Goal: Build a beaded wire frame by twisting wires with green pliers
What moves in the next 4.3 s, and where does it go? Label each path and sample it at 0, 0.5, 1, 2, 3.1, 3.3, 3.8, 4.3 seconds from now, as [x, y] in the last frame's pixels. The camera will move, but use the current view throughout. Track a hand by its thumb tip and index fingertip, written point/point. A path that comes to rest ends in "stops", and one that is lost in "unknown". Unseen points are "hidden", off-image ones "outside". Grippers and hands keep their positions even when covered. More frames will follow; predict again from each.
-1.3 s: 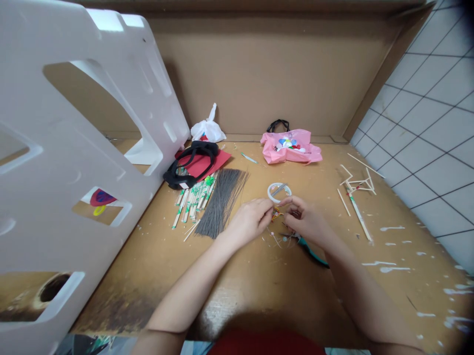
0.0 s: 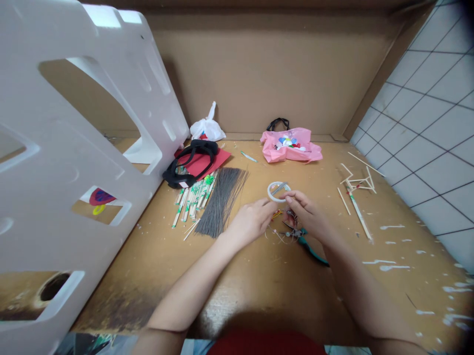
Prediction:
left hand: [273, 211]/[275, 213] [269, 208]/[272, 209] [270, 210]/[273, 211] [268, 208]/[271, 207] [265, 217]/[276, 212] [265, 216]/[274, 212] [265, 218]/[280, 210] [277, 211]/[277, 213]
right hand: [286, 198]/[279, 199] [282, 210]/[279, 200] [286, 212]/[277, 202] [280, 207]/[276, 201] [281, 214]/[273, 203] [281, 213]/[274, 203] [283, 217]/[273, 206] [287, 215]/[282, 205]

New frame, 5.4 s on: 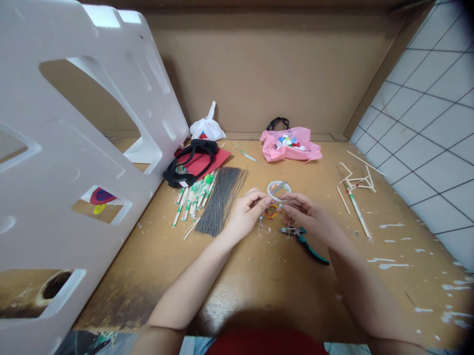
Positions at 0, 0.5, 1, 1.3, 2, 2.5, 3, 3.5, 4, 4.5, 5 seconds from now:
right hand: [284, 208]/[279, 201] [281, 207]/[277, 205] [282, 210]/[280, 206] [283, 209]/[280, 206] [283, 209]/[277, 205] [283, 211]/[275, 210] [283, 211]/[276, 208] [284, 210]/[279, 207] [284, 210]/[282, 208] [281, 211]/[279, 210] [280, 210]/[278, 211]

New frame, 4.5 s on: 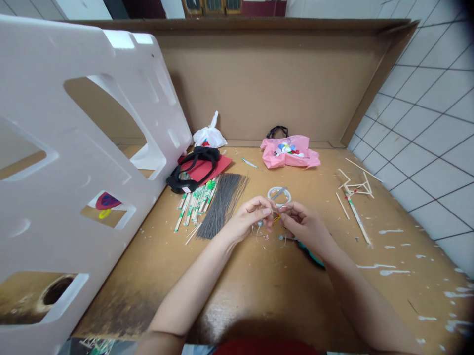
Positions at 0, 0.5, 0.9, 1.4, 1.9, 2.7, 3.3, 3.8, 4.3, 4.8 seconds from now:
beaded wire frame: [269, 219] [266, 219] [266, 220] [269, 224] [270, 226] [270, 222] [268, 220] [268, 219] [262, 219] [257, 219]
left hand: [271, 210]/[270, 213] [268, 204]/[269, 208] [266, 202]/[267, 206] [265, 205]/[266, 209] [271, 211]/[275, 215] [269, 207]/[276, 211] [270, 205]/[278, 207] [270, 205]/[279, 209] [260, 199]/[268, 201] [256, 201]/[262, 203]
right hand: [281, 216]/[279, 215] [279, 214]/[278, 215] [280, 218]/[279, 219] [283, 223]/[279, 222] [284, 224]/[276, 220] [285, 222]/[279, 221] [283, 217]/[280, 221] [283, 219]/[276, 220] [310, 250]/[307, 231] [318, 252]/[308, 235]

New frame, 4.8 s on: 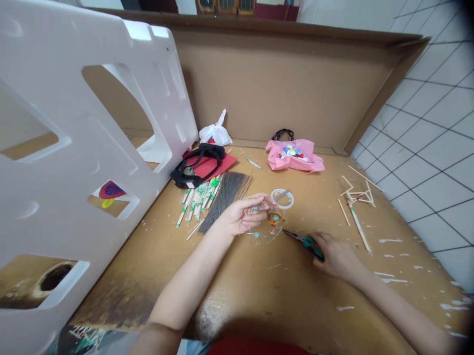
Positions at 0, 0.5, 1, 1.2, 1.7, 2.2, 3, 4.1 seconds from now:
green-handled pliers: [309, 244] [321, 241] [318, 242] [316, 243] [318, 245] [317, 244] [312, 254] [322, 249]
beaded wire frame: [265, 219] [271, 233] [272, 235] [273, 237] [273, 238] [274, 238] [276, 237] [277, 234]
left hand: [265, 200]/[270, 203] [276, 210]/[282, 216] [279, 212]/[285, 219] [279, 214]/[285, 220] [279, 215]/[286, 222] [280, 216]/[287, 222] [281, 215]/[288, 221] [275, 207]/[287, 216]
right hand: [319, 256]/[309, 239] [327, 254]/[318, 236] [326, 256]/[316, 236] [324, 256]/[315, 237] [325, 257]/[316, 236] [324, 256]/[316, 237] [314, 263]/[308, 249] [323, 259]/[318, 244]

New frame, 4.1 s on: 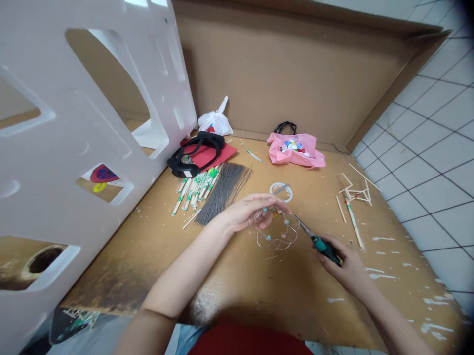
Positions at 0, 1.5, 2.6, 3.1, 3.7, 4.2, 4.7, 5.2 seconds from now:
green-handled pliers: [318, 244] [306, 206] [298, 214] [297, 213] [298, 214] [299, 214] [300, 215] [305, 215]
beaded wire frame: [276, 228] [274, 210] [263, 198] [264, 197] [266, 200] [267, 203] stops
left hand: [276, 200]/[288, 210] [273, 198]/[270, 200] [262, 189]/[263, 189] [265, 192]/[266, 193] [267, 187]/[264, 197] [268, 188]/[265, 198] [267, 190]/[265, 198] [269, 196]/[269, 200]
right hand: [319, 254]/[315, 239] [307, 220]/[290, 207] [299, 227]/[295, 209] [297, 223]/[296, 204] [296, 222]/[299, 204] [297, 220]/[301, 202] [300, 220]/[303, 205] [306, 220]/[309, 204]

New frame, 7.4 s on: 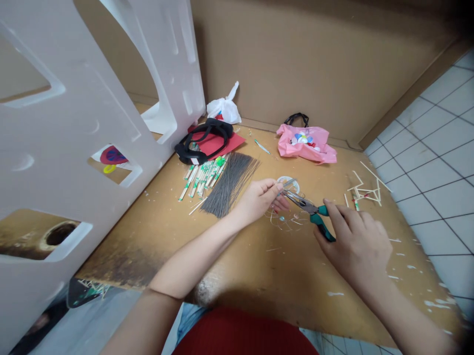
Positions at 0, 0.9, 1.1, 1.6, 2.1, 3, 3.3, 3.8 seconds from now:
beaded wire frame: [286, 207] [288, 209] [289, 208] [289, 197] stops
right hand: [319, 220]/[327, 202] [325, 224]/[328, 205] [328, 223]/[328, 205] [324, 227]/[327, 206] [313, 226]/[318, 206] [311, 227]/[314, 208] [312, 226]/[316, 207] [312, 225]/[319, 207]

